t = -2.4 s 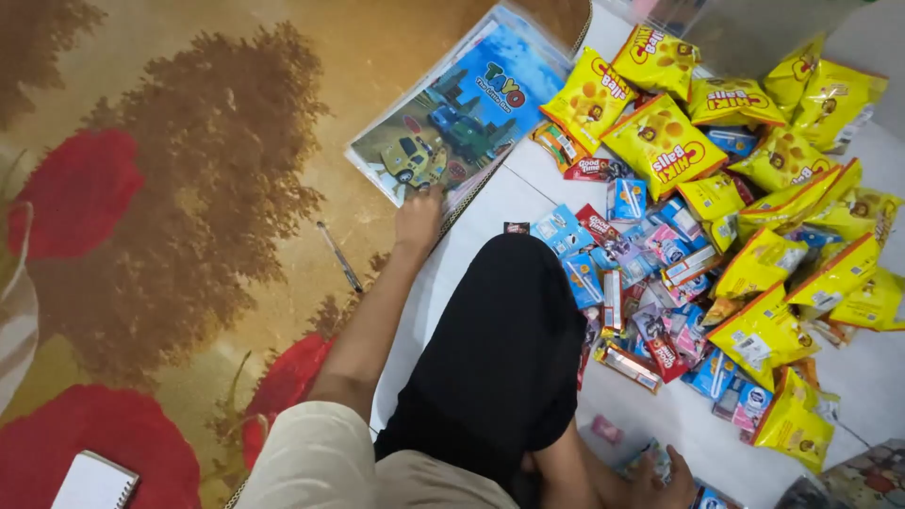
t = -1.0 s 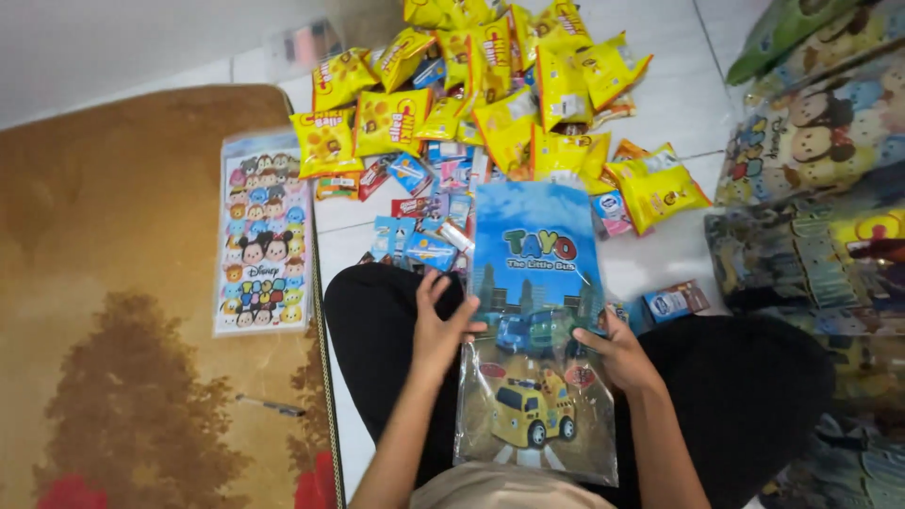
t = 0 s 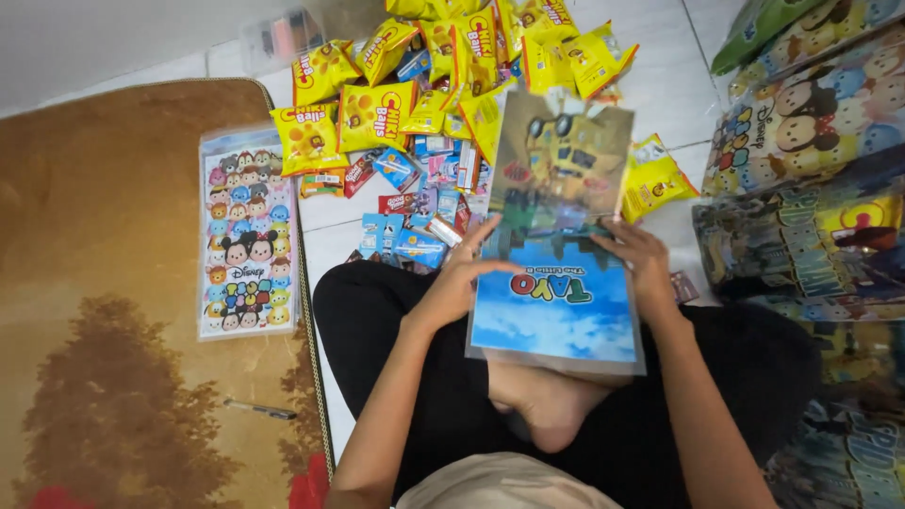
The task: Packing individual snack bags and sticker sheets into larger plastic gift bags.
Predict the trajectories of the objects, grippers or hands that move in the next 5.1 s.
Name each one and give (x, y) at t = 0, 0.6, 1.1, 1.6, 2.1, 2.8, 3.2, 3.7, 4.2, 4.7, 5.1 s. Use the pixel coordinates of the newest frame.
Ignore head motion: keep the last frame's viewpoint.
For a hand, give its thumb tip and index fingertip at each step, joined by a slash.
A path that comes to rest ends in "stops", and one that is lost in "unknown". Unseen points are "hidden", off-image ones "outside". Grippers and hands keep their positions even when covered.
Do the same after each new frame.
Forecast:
Tayo plastic gift bag: (560, 233) (563, 221) (576, 235) (568, 220) (563, 222) (569, 222) (558, 211) (538, 207) (539, 208) stops
small blue milk carton: (683, 287) (683, 287) (683, 287) (683, 287) (639, 294) (637, 263) (521, 289) (532, 282) (547, 279) (580, 280) (585, 280)
small yellow candy: hidden hidden hidden hidden (478, 258) (478, 258) (478, 258) hidden hidden hidden (455, 228)
left hand: (508, 295)/(518, 273) (490, 257)/(489, 253) (503, 281)/(494, 268) (515, 281)/(520, 274) (512, 286)/(509, 291) (497, 296)/(529, 276) (491, 298)/(517, 269) (508, 299)/(523, 266) (451, 233)/(458, 225) (464, 243)/(471, 237) (460, 233)/(457, 221)
right hand: (605, 248)/(587, 233) (584, 301)/(576, 242) (582, 288)/(602, 288) (568, 290)/(585, 282) (640, 300)/(637, 266) (641, 265)/(680, 244) (545, 304)/(537, 276) (577, 278)/(566, 271) (567, 292)/(555, 283) (569, 291)/(565, 283) (569, 293)/(565, 284)

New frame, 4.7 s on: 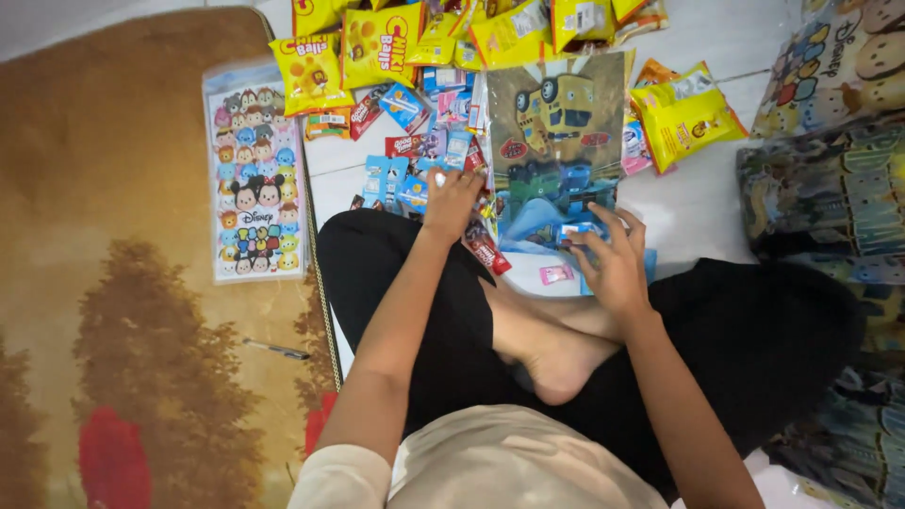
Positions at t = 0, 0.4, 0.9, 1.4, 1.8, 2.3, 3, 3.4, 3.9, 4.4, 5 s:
small blue milk carton: (581, 233) (583, 233) (574, 239) (572, 234) (569, 237) (573, 240) (574, 238) (576, 235) (566, 234) stops
small yellow candy: hidden (449, 174) (551, 243) (553, 246) (552, 246) (554, 248) (553, 246) (551, 245) (546, 241) (540, 237) (555, 241)
red Good Time cookie packet: (486, 253) (486, 253) (486, 253) (486, 253) (486, 253) (479, 238) (460, 212) (525, 226) (528, 242) hidden hidden
left hand: (470, 191)/(478, 185) (458, 179)/(455, 167) (534, 233)/(557, 240) (543, 234)/(537, 197) (477, 244)/(487, 217) (470, 228)/(465, 203) (464, 206)/(453, 184) (531, 226)/(530, 203) (535, 258)/(534, 199) (410, 195)/(406, 172) (382, 147)/(364, 127)
right hand: (576, 245)/(572, 236) (576, 247)/(572, 237) (569, 249)/(568, 235) (568, 246)/(546, 232) (564, 247)/(542, 234) (566, 248)/(544, 236) (569, 248)/(544, 232) (566, 247)/(546, 228) (562, 248)/(540, 232) (560, 248)/(538, 232) (573, 250)/(549, 230)

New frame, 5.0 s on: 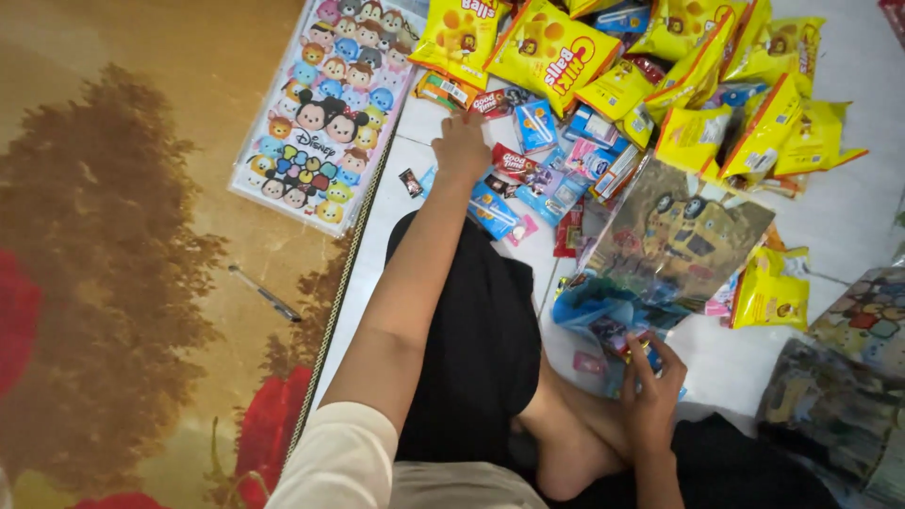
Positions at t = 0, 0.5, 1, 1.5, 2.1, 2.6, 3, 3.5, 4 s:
Tayo plastic gift bag: (665, 254) (661, 252) (664, 251) (667, 252) (670, 251) (677, 264) (680, 277) (719, 286) (710, 277)
small blue milk carton: (648, 352) (649, 357) (645, 353) (646, 357) (649, 358) (651, 357) (658, 360) (684, 365) (678, 363)
orange and green snack packet: (445, 91) (445, 91) (445, 91) (445, 91) (454, 97) (639, 342) (636, 332) (634, 322) (630, 316)
left hand: (487, 148)/(478, 116) (499, 154)/(499, 106) (502, 159)/(507, 113) (481, 149)/(476, 94) (442, 126)/(433, 93) (639, 355)/(659, 302) (603, 354)/(620, 329) (555, 258)/(559, 223) (522, 239)/(510, 184)
right hand: (635, 362)/(630, 337) (634, 360)/(634, 338) (637, 357)/(625, 335) (638, 358)/(627, 339) (636, 359)/(627, 339) (638, 357)/(629, 341) (648, 361)/(636, 340) (668, 365)/(667, 344) (659, 362)/(661, 342)

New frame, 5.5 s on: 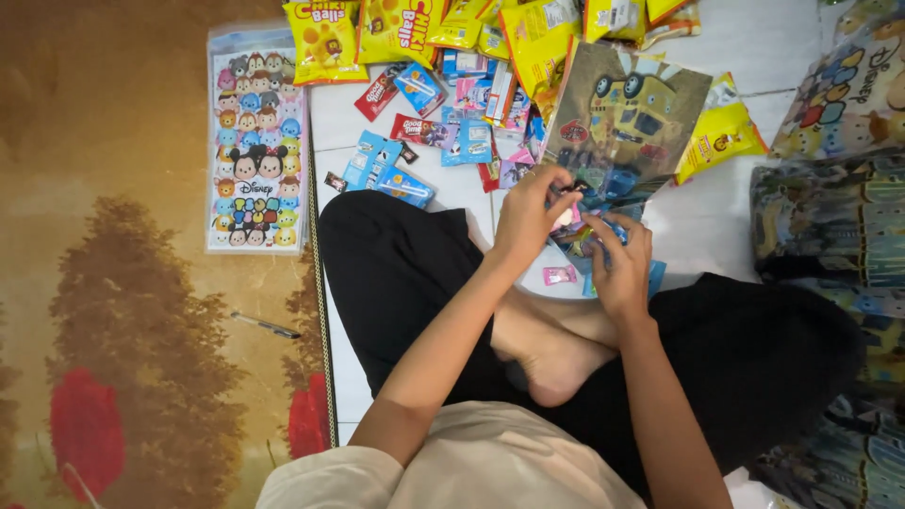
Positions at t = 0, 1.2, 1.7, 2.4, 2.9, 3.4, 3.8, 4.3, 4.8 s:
Tayo plastic gift bag: (617, 146) (617, 145) (616, 143) (608, 148) (608, 147) (584, 163) (572, 176) (561, 216) (555, 247)
small blue milk carton: (611, 235) (608, 231) (610, 231) (609, 233) (601, 233) (585, 233) (566, 234) (555, 248) (551, 257)
orange and green snack packet: hidden hidden (551, 205) (544, 223) (554, 218) (539, 218) (524, 218) hidden hidden
left hand: (583, 197)/(569, 183) (567, 204)/(568, 208) (545, 198)/(547, 196) (529, 233)/(533, 220) (533, 229)/(542, 212) (517, 219)/(534, 189) (504, 228)/(519, 188) (496, 263)/(516, 219) (479, 275)/(508, 227)
right hand: (595, 241)/(583, 217) (595, 243)/(582, 217) (595, 240)/(581, 216) (616, 255)/(625, 215) (635, 241)/(630, 238) (654, 243)/(652, 235) (654, 249)/(658, 248) (666, 269)/(664, 267) (675, 293)/(678, 301)

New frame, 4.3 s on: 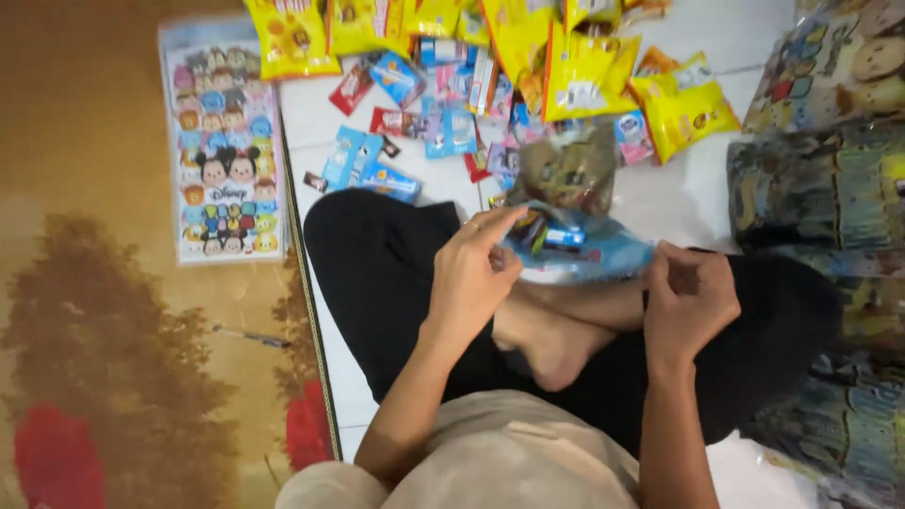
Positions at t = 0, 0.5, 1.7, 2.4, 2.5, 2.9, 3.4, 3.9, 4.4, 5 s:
Tayo plastic gift bag: (568, 205) (573, 237) (619, 258) (603, 319) (601, 339) (701, 216) (588, 97) (583, 90) (583, 100) (549, 87)
left hand: (508, 257)/(526, 211) (499, 271)/(530, 221) (514, 275)/(567, 211) (475, 352)/(481, 190) (496, 315)/(498, 208) (561, 262)/(556, 214) (554, 241)/(543, 200) (540, 221)/(542, 193) (547, 226)/(536, 189) (549, 239)/(542, 203)
right hand: (671, 250)/(670, 248) (690, 274)/(695, 281) (781, 318)/(776, 316) (681, 334)/(699, 232) (620, 316)/(632, 228) (586, 253)/(596, 236) (620, 216)/(590, 205) (679, 187)/(599, 181) (692, 217)/(593, 197) (609, 209)/(595, 197)

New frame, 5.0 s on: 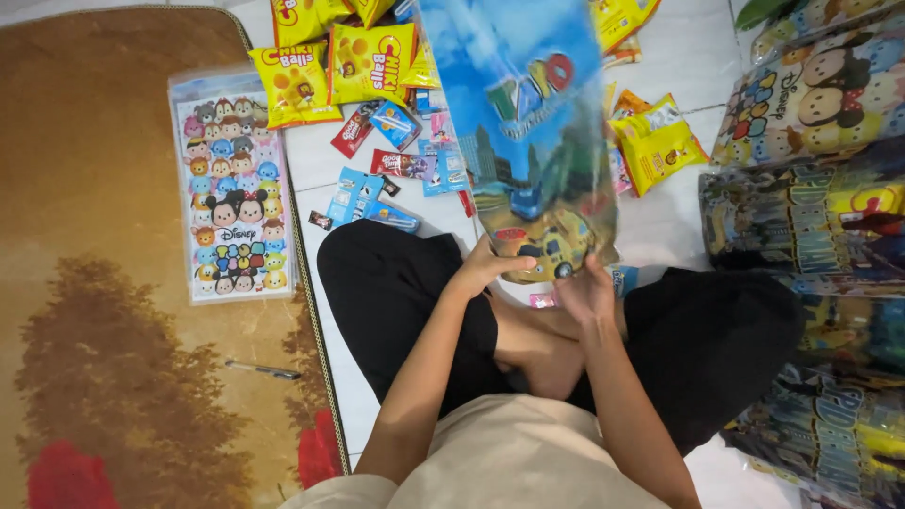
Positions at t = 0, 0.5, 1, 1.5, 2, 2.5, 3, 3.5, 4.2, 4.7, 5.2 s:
Tayo plastic gift bag: (530, 134) (587, 130) (610, 119) (663, 273) (651, 210) (670, 236) (732, 253) (721, 281) (743, 274) (691, 296) (628, 284)
yellow Chiki Balls snack bag: (658, 144) (658, 144) (658, 144) (658, 144) (658, 144) (658, 144) (658, 144) (643, 143) outside outside outside
left hand: (537, 267)/(529, 234) (536, 259)/(527, 217) (539, 258)/(538, 210) (556, 241)/(555, 208) (535, 216)/(531, 204) (615, 217)/(601, 184) (597, 252)/(658, 255) (623, 288)/(656, 285) (607, 268)/(656, 275) (602, 289)/(598, 268) (563, 249)/(607, 218)
right hand: (588, 241)/(576, 231) (565, 287)/(574, 232) (579, 267)/(582, 222) (607, 239)/(614, 231) (691, 242)/(713, 266) (692, 251)/(711, 221) (689, 167)/(680, 180) (641, 144)/(650, 160) (892, 198)/(889, 124) outside (853, 293)/outside

